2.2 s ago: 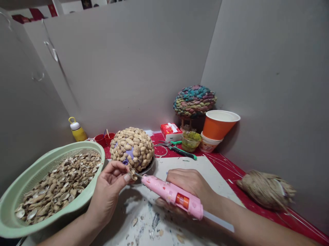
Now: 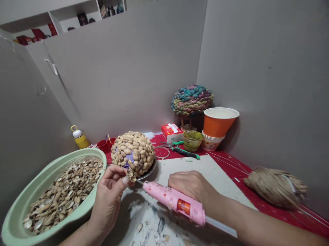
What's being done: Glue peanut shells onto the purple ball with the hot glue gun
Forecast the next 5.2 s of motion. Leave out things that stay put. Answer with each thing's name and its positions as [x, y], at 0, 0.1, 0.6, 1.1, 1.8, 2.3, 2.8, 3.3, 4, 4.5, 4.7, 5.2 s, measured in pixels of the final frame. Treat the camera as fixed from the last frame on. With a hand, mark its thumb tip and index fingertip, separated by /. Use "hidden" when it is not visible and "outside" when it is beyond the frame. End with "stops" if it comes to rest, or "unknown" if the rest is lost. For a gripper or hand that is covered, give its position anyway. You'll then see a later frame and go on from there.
pink hot glue gun: [175, 202] [176, 202] [177, 205] stops
left hand: [128, 177]/[123, 173] [128, 177]/[123, 173] [129, 177]/[124, 173] [131, 178]/[125, 175] [133, 179]/[127, 176] [134, 181]/[128, 177] [135, 182]/[129, 178] [133, 181]/[128, 177] [133, 178]/[127, 175] [131, 177]/[125, 174] stops
right hand: [168, 190]/[181, 202] [168, 191]/[181, 202] [167, 192]/[182, 204] [167, 194]/[182, 205] [168, 195]/[182, 206] [167, 193]/[183, 205] [168, 193]/[184, 205] [168, 195]/[184, 206] [169, 196]/[184, 207] [169, 197]/[184, 208] [169, 197]/[184, 208] [170, 193]/[183, 206]

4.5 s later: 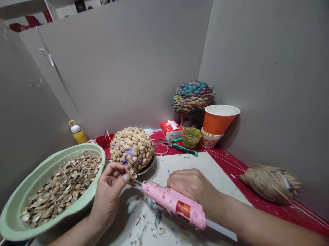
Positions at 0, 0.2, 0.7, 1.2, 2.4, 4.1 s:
pink hot glue gun: [174, 203] [174, 202] [174, 201] [181, 182] [163, 133] [162, 138]
peanut shell: [132, 173] [132, 172] [131, 173] [117, 171] hidden hidden
left hand: [129, 173]/[124, 170] [129, 173]/[123, 169] [128, 173]/[122, 170] [112, 172]/[105, 166] [125, 158]/[130, 157] [125, 196]/[131, 179]
right hand: [167, 192]/[181, 203] [167, 192]/[181, 203] [168, 188]/[180, 200] [168, 175]/[185, 186] [152, 137]/[151, 143] [149, 144]/[147, 143]

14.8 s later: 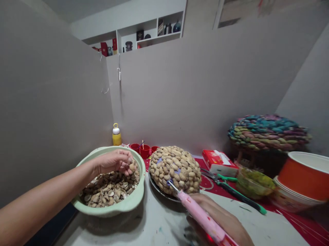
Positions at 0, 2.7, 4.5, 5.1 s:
pink hot glue gun: [205, 219] hidden [235, 189] [231, 188]
left hand: [133, 163]/[131, 162] [108, 174]/[110, 172] [182, 168]/[178, 174] [180, 169]/[182, 171]

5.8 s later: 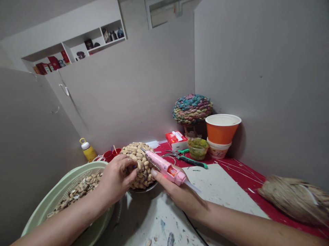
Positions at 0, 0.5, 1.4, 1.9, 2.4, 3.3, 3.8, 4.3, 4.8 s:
pink hot glue gun: [166, 168] [166, 169] [158, 174] [182, 201] [189, 214] [189, 213] [187, 216] [196, 215] [208, 214]
peanut shell: [136, 167] [137, 173] [140, 189] [158, 216] [164, 225] [168, 223] [169, 223] [161, 212] [164, 217]
left hand: [136, 169]/[138, 168] [137, 177]/[138, 183] [139, 189]/[140, 193] [156, 215]/[156, 211] [166, 237]/[164, 222] [171, 232]/[166, 215] [175, 234]/[169, 219] [165, 218]/[158, 205] [168, 225]/[161, 212]
right hand: [152, 170]/[147, 162] [152, 171]/[146, 165] [140, 185]/[149, 193] [162, 214]/[168, 214] [168, 226]/[173, 227] [170, 226]/[174, 225] [171, 228]/[174, 223] [178, 220]/[179, 219] [179, 213]/[184, 212]

